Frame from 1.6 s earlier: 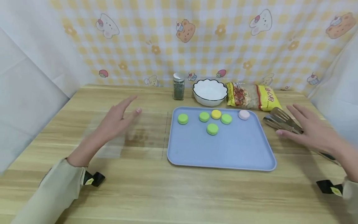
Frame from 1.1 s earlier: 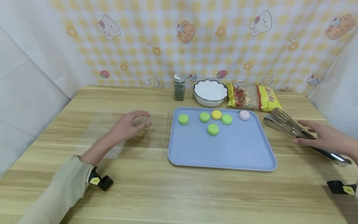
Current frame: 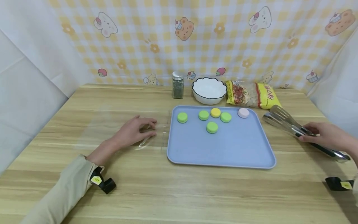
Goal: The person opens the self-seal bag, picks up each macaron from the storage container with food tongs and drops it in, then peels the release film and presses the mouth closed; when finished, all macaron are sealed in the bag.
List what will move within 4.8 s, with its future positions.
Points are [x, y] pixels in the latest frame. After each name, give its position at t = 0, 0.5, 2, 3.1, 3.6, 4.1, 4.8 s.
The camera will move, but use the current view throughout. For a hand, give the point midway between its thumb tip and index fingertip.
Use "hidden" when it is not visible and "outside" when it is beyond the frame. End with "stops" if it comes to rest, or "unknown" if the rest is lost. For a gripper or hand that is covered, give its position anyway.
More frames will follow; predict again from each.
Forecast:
clear self-seal plastic bag: [126, 127] [126, 126] [125, 129] [122, 129] [123, 127] [107, 127] [112, 123]
metal food tongs: [303, 133] [305, 134] [274, 119] [208, 101] [185, 119] [184, 118] [185, 115]
pink macaron: [243, 113] [243, 113] [242, 113] [180, 99] [159, 122] [159, 121] [159, 116]
left hand: [153, 132] [153, 127] [149, 124] [149, 122] [146, 118] [131, 119] [131, 121]
right hand: [301, 134] [303, 135] [279, 124] [219, 108] [191, 122] [191, 121] [193, 118]

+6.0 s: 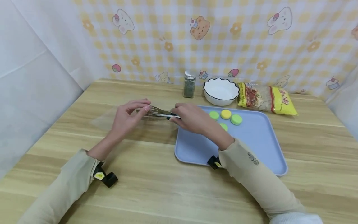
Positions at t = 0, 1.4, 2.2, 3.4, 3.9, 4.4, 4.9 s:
metal food tongs: [167, 114] [146, 108] [209, 120] [283, 109] [288, 103] [278, 125] [289, 123]
green macaron: [236, 119] [236, 119] [236, 119] [236, 119] [236, 119] [236, 119] [246, 113]
right hand: [168, 119] [148, 115] [215, 126] [292, 125] [304, 118] [298, 132] [306, 132]

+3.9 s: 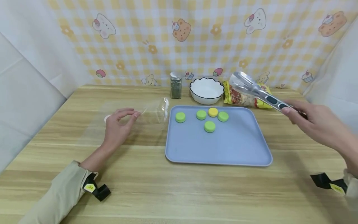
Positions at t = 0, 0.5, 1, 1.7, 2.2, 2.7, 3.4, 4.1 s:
metal food tongs: [267, 98] [261, 119] [270, 116] [199, 113] [187, 111] [180, 113] [160, 116] [245, 119]
green macaron: [223, 116] [223, 116] [230, 110] [165, 115] [152, 116] [150, 114] [103, 125] [103, 125]
right hand: [283, 110] [279, 125] [286, 124] [212, 115] [195, 115] [187, 115] [168, 116] [258, 122]

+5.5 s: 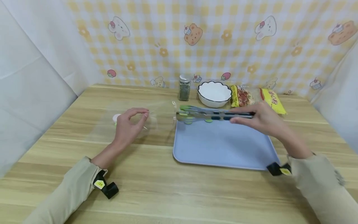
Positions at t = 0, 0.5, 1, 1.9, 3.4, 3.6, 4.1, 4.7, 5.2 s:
metal food tongs: [216, 114] [185, 113] [177, 113] [157, 112] [243, 121] [257, 114] [253, 116] [253, 115] [219, 111]
yellow macaron: [221, 114] [221, 114] [221, 114] [221, 114] [221, 114] [221, 114] [222, 113] [218, 112] [184, 111]
green macaron: [183, 113] [157, 113] [152, 112] hidden [134, 120] stops
right hand: [230, 119] [194, 113] [185, 114] [161, 112] [258, 122] [273, 117] [267, 118] [269, 117] [233, 112]

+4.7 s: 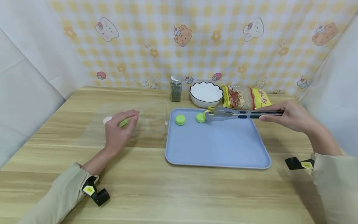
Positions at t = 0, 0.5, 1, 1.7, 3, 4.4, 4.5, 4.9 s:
metal food tongs: [244, 114] [211, 111] [167, 112] [151, 109] [222, 111] [218, 112] [211, 111] [191, 112]
yellow macaron: [209, 113] [175, 112] [139, 116] hidden [126, 110] stops
green macaron: [200, 118] [200, 118] [200, 118] [200, 118] [200, 118] [185, 108] [179, 109] [161, 112]
right hand: [259, 116] [224, 111] [174, 111] [155, 108] [237, 112] [233, 113] [226, 112] [204, 113]

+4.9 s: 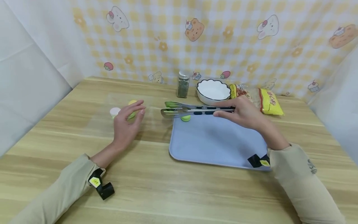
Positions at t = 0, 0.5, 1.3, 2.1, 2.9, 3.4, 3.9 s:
metal food tongs: [199, 110] [185, 110] [171, 104] [179, 105] [229, 114] [220, 119] [222, 119]
green macaron: [169, 108] [157, 108] [148, 102] [147, 105] stops
right hand: [212, 111] [194, 110] [176, 105] [187, 106] [245, 114] [234, 121] [236, 122]

